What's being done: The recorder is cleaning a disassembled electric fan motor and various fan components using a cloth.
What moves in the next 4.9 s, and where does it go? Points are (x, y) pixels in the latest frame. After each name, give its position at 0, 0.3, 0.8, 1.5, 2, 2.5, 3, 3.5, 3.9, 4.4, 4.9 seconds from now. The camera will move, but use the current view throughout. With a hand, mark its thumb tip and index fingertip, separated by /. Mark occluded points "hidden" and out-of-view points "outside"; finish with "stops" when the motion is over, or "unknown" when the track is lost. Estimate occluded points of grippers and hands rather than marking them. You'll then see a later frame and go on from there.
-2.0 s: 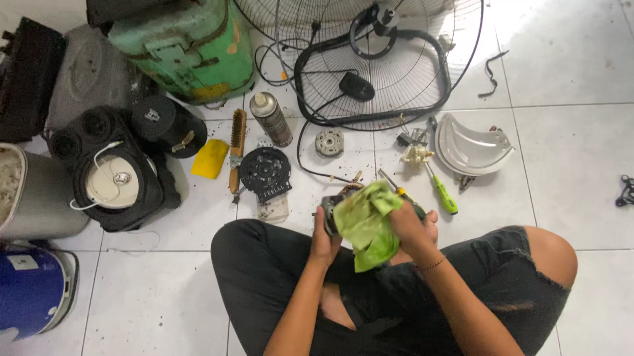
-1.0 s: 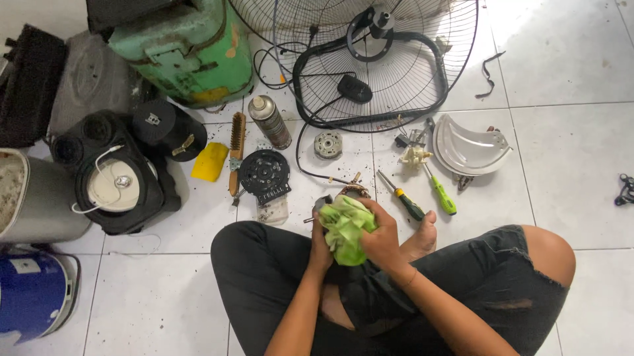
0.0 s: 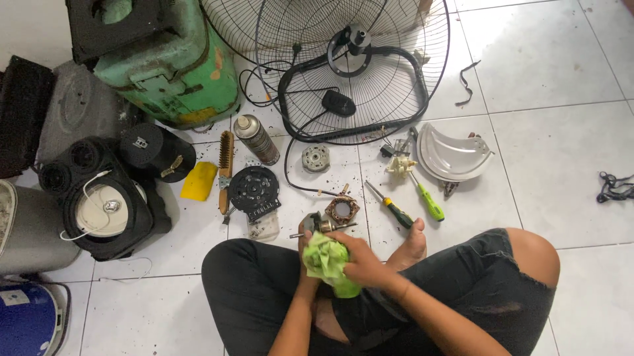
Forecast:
light green cloth: (329, 262) (345, 234) (370, 246) (351, 220) (366, 209) (350, 237) (355, 227) (364, 239) (363, 237) (363, 221) (362, 238)
motor rotor with metal end housing: (315, 226) (329, 239) (343, 233) (340, 243) (350, 243) (339, 217) (334, 229) (342, 234) (338, 241) (340, 232) (346, 230)
left hand: (319, 229)/(313, 212) (352, 246)/(332, 218) (367, 262)/(338, 207) (361, 264)/(343, 226) (366, 267)/(348, 227) (355, 257)/(342, 223) (351, 253)/(332, 216) (356, 254)/(338, 214) (361, 263)/(347, 227) (368, 245)/(343, 215) (358, 240)/(342, 217)
right hand: (330, 263)/(320, 236) (338, 241)/(346, 212) (359, 228)/(361, 219) (347, 231)/(347, 203) (370, 219)/(364, 192) (359, 246)/(340, 227) (369, 247)/(352, 225) (350, 229)/(352, 218) (359, 239)/(354, 221) (367, 218)/(359, 210) (370, 213)/(364, 207)

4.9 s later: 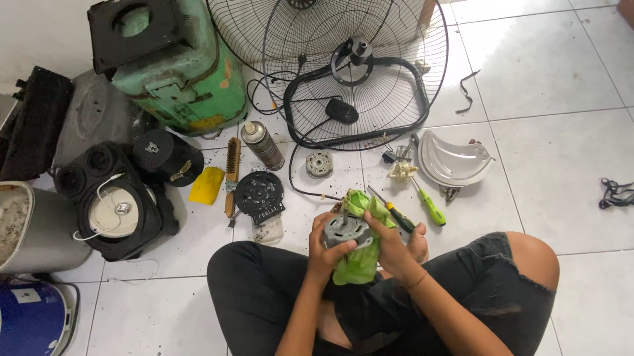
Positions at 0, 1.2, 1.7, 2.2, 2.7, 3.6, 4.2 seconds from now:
light green cloth: (363, 242) (357, 243) (353, 242) (355, 245) (353, 246) (351, 239) (345, 240)
motor rotor with metal end housing: (347, 232) (330, 240) (332, 245) (333, 243) (329, 239) (330, 239) hidden
left hand: (358, 242)/(343, 221) (312, 220)/(331, 225) (320, 233)/(329, 234) (317, 233)/(329, 230) (311, 235)/(323, 227) (316, 227)/(329, 226) (332, 229)/(345, 232)
right hand: (371, 218)/(365, 212) (356, 235)/(349, 221) (352, 235)/(343, 222) (357, 227)/(348, 220) (352, 233)/(348, 224) (358, 233)/(346, 220) (352, 258)/(342, 236)

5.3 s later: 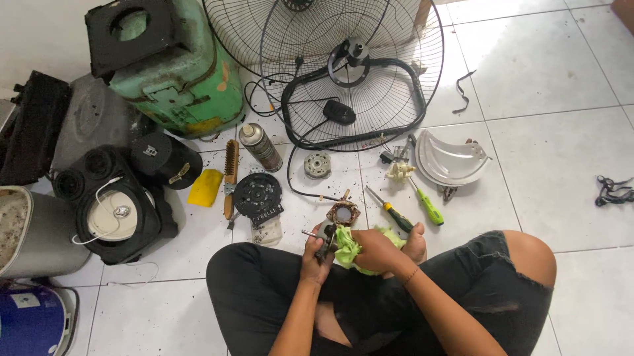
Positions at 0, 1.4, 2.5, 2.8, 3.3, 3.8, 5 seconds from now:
light green cloth: (350, 247) (353, 253) (355, 250) (371, 251) (364, 249) (365, 251) (367, 243)
motor rotor with metal end housing: (326, 241) (325, 245) (327, 244) (332, 239) (329, 241) (327, 239) (335, 231)
left hand: (320, 238)/(325, 223) (311, 238)/(324, 229) (313, 237)/(327, 229) (340, 242)/(341, 233) (334, 244)/(342, 240) (333, 236)/(336, 231) (347, 244)/(340, 227)
right hand: (356, 257)/(355, 246) (369, 260)/(366, 251) (369, 258)/(362, 247) (371, 248)/(361, 236) (383, 256)/(363, 237) (354, 234)/(355, 226) (369, 222)/(367, 220)

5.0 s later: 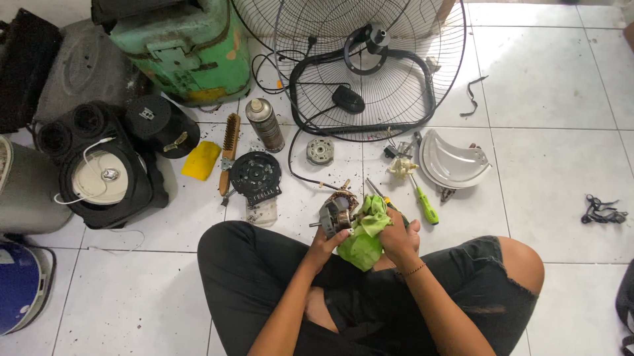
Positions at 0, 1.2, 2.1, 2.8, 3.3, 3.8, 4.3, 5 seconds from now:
light green cloth: (366, 234) (368, 236) (380, 231) (361, 221) (354, 221) (382, 229) (366, 241) (353, 217)
motor rotor with metal end housing: (334, 220) (332, 223) (332, 225) (336, 222) (333, 218) (335, 228) (335, 228) (321, 227)
left hand: (346, 234)/(339, 216) (343, 232)/(333, 210) (340, 237)/(332, 210) (342, 236)/(337, 216) (324, 224)/(335, 211) (346, 231)/(343, 216) (347, 233)/(344, 219) (295, 211)/(332, 208)
right hand: (370, 214)/(367, 212) (364, 219)/(363, 218) (372, 222)/(377, 206) (355, 235)/(363, 213) (350, 223)/(351, 209) (339, 255)/(352, 236) (351, 248)/(355, 238) (324, 219)/(336, 229)

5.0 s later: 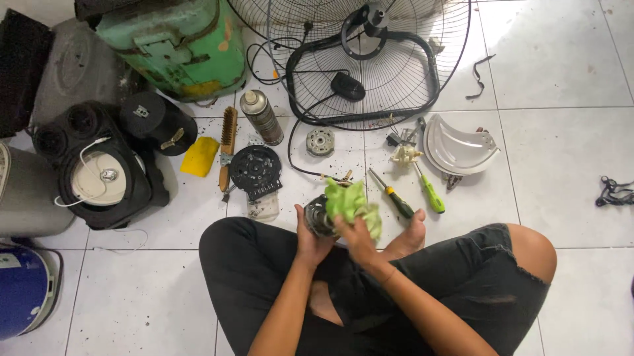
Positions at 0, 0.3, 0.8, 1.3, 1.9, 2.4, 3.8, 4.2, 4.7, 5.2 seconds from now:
light green cloth: (351, 206) (344, 198) (345, 225) (349, 214) (352, 220) (367, 189) (338, 231) (346, 230) (342, 230) (350, 227)
left hand: (292, 200)/(330, 197) (278, 201)/(317, 194) (297, 205)/(323, 198) (302, 204)/(324, 199) (313, 201)/(332, 197) (303, 203)/(325, 206) (307, 219)/(321, 207) (332, 230)/(329, 205) stops
right hand: (321, 209)/(335, 218) (350, 212)/(352, 205) (343, 222)/(345, 213) (344, 215)/(352, 204) (340, 215)/(355, 198) (368, 195)/(367, 209) (349, 237)/(357, 229) (353, 229)/(357, 229) (345, 234)/(346, 225) (344, 221)/(350, 219)

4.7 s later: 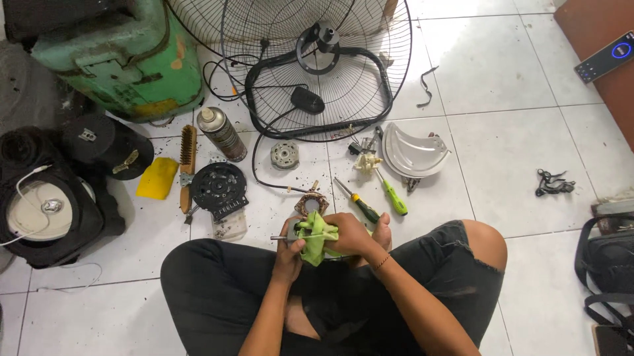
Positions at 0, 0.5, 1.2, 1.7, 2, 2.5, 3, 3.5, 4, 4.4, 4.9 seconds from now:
light green cloth: (317, 238) (324, 234) (328, 228) (332, 219) (368, 204) (323, 230) (338, 222) (332, 202) (350, 205) (335, 220) (327, 228)
motor rotor with metal end housing: (295, 234) (297, 237) (297, 231) (305, 231) (287, 231) (290, 225) (298, 222) (300, 216) (300, 214) (286, 230) (303, 229)
left hand: (303, 242)/(301, 219) (306, 245)/(302, 216) (277, 220)/(299, 219) (291, 222)/(311, 224) (258, 221)/(293, 215) (264, 220)/(290, 214) (310, 226)/(298, 204) (323, 218)/(294, 196) (311, 220)/(300, 201) (257, 227)/(291, 215) (285, 223)/(306, 216)
right hand: (320, 243)/(320, 233) (318, 230)/(324, 226) (325, 215)/(329, 226) (325, 215)/(334, 206) (364, 188)/(376, 173) (326, 220)/(326, 226) (321, 213)/(333, 213) (345, 213)/(353, 190) (364, 198)/(366, 182) (343, 202)/(339, 193) (318, 228)/(322, 213)

